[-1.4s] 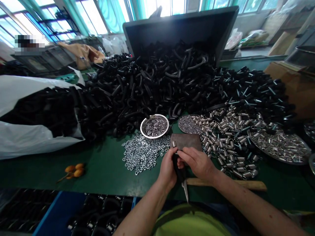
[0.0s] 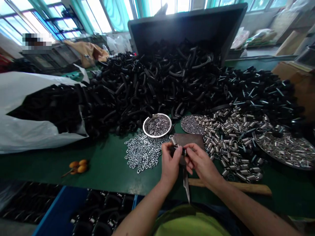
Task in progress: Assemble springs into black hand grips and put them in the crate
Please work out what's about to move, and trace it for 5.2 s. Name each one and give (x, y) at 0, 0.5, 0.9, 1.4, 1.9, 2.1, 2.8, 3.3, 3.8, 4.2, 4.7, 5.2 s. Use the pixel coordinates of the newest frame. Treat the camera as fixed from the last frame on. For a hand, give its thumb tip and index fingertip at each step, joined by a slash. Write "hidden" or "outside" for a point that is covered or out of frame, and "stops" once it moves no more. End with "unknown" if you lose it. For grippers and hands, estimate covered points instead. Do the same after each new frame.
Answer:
wooden-handled hammer: (221, 186) (221, 186) (221, 186) (221, 186) (221, 186) (221, 186) (221, 186) (221, 186) (221, 186) (221, 186) (224, 184) (217, 156)
black grip handle with spring: (181, 159) (183, 153) (183, 155) (184, 155) (182, 157) (184, 157) (180, 148) (178, 162) (178, 160) (181, 157) stops
right hand: (186, 149)/(184, 151) (170, 130)/(170, 131) (156, 126)/(157, 124) (186, 141)/(183, 143) (184, 152)/(181, 153) (193, 138)/(188, 137) (197, 125)/(196, 126) (186, 151)/(188, 150) (184, 153)/(187, 148) (192, 150)/(192, 153) (210, 185)/(207, 184) (210, 156)/(201, 148)

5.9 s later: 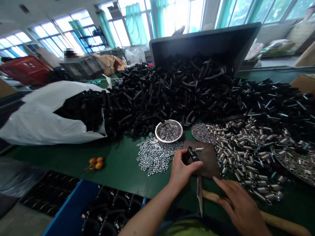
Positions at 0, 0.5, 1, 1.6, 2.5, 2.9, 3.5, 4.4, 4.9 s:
wooden-handled hammer: (235, 208) (247, 205) stops
black grip handle with spring: (191, 157) (207, 174) (209, 169) (211, 178) (206, 177) (205, 175) (202, 171) stops
left hand: (201, 164)/(190, 153) (158, 120)/(160, 116) unknown
right hand: (217, 196)/(213, 179) (207, 160)/(203, 161) (209, 157)/(205, 157) (209, 165)/(204, 167) (200, 163)/(198, 166) (198, 159)/(199, 163) (171, 132)/(171, 132) (197, 135)/(198, 135) (203, 143)/(204, 143)

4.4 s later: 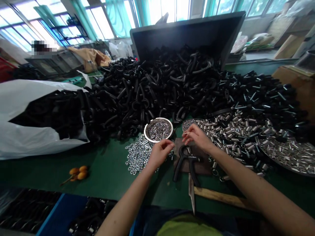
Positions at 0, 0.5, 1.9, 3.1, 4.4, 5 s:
wooden-handled hammer: (226, 198) (226, 198) (237, 203) (218, 164) (228, 182) (246, 206)
black grip handle with spring: (193, 170) (193, 170) (193, 172) (193, 171) (192, 172) (173, 158)
black hooked grip handle: (179, 165) (181, 156) (182, 155) (181, 155) (181, 157) (187, 167)
left hand: (173, 144)/(174, 145) (186, 154)/(187, 155) (180, 165)/(188, 154) (180, 165)/(182, 157) (181, 166)/(180, 160) (188, 163)/(190, 162)
right hand: (186, 132)/(188, 132) (193, 140)/(194, 140) (214, 196)/(212, 198) (204, 162)/(197, 153) (215, 177)/(207, 163) (225, 203)/(215, 190)

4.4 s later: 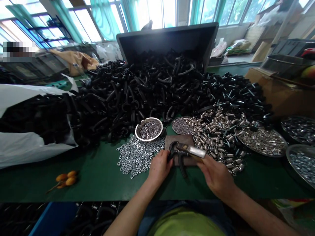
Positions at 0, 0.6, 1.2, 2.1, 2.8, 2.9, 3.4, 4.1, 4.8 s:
wooden-handled hammer: (209, 167) (227, 187) (220, 180) stops
black grip handle with spring: (181, 165) (163, 154) (169, 156) (170, 159) (170, 156) stops
black hooked grip handle: (171, 152) (176, 160) (181, 161) stops
left hand: (170, 160)/(170, 155) (176, 155)/(178, 155) (181, 170)/(176, 157) (178, 128)/(178, 129) (168, 150)/(169, 150) (170, 153)/(171, 151) stops
right hand: (198, 164)/(191, 153) (209, 188)/(201, 177) (193, 140)/(190, 139) (191, 123)/(191, 125) (167, 130)/(166, 131) (167, 131)/(166, 132) (169, 131)/(165, 131) (172, 132)/(169, 132) (169, 131)/(167, 132)

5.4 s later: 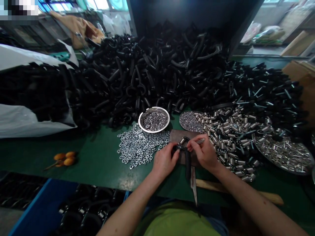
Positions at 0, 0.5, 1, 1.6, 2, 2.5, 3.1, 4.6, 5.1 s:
black grip handle with spring: (176, 152) (176, 151) (176, 151) (176, 150) (176, 147) (175, 150) (174, 155) (174, 160) (173, 160)
thin metal pick tool: (197, 142) (196, 137) (188, 140) (196, 125) hidden hidden hidden hidden hidden
left hand: (177, 151)/(177, 145) (178, 151)/(177, 145) (178, 151)/(177, 145) (178, 151)/(177, 146) (181, 145)/(179, 141) (189, 145)/(189, 143) (189, 120)/(189, 120) (186, 147)/(184, 148) (186, 148)/(183, 146)
right hand: (191, 142)/(193, 142) (198, 124)/(198, 128) (182, 138)/(184, 138) (189, 125)/(189, 125) (220, 136)/(214, 137) (181, 127)/(179, 128) (197, 123)/(196, 125) (186, 138)/(185, 136) (219, 190)/(215, 187)

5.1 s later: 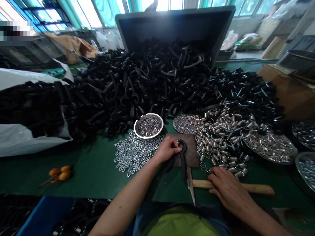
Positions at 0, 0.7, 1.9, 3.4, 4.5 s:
wooden-handled hammer: (224, 186) (213, 148) (218, 182) (216, 186) (216, 186)
black grip handle with spring: (169, 164) (167, 165) (161, 159) (87, 177) (87, 177)
black hooked grip handle: (184, 161) (183, 161) (172, 164) hidden (96, 178)
left hand: (180, 150)/(178, 149) (180, 151)/(177, 150) (161, 159)/(160, 158) (167, 105)/(173, 101) (152, 158)/(154, 157)
right hand: (214, 188)/(210, 186) (201, 145)/(195, 135) (203, 177)/(195, 163) (221, 163)/(213, 159) (205, 160)/(203, 155)

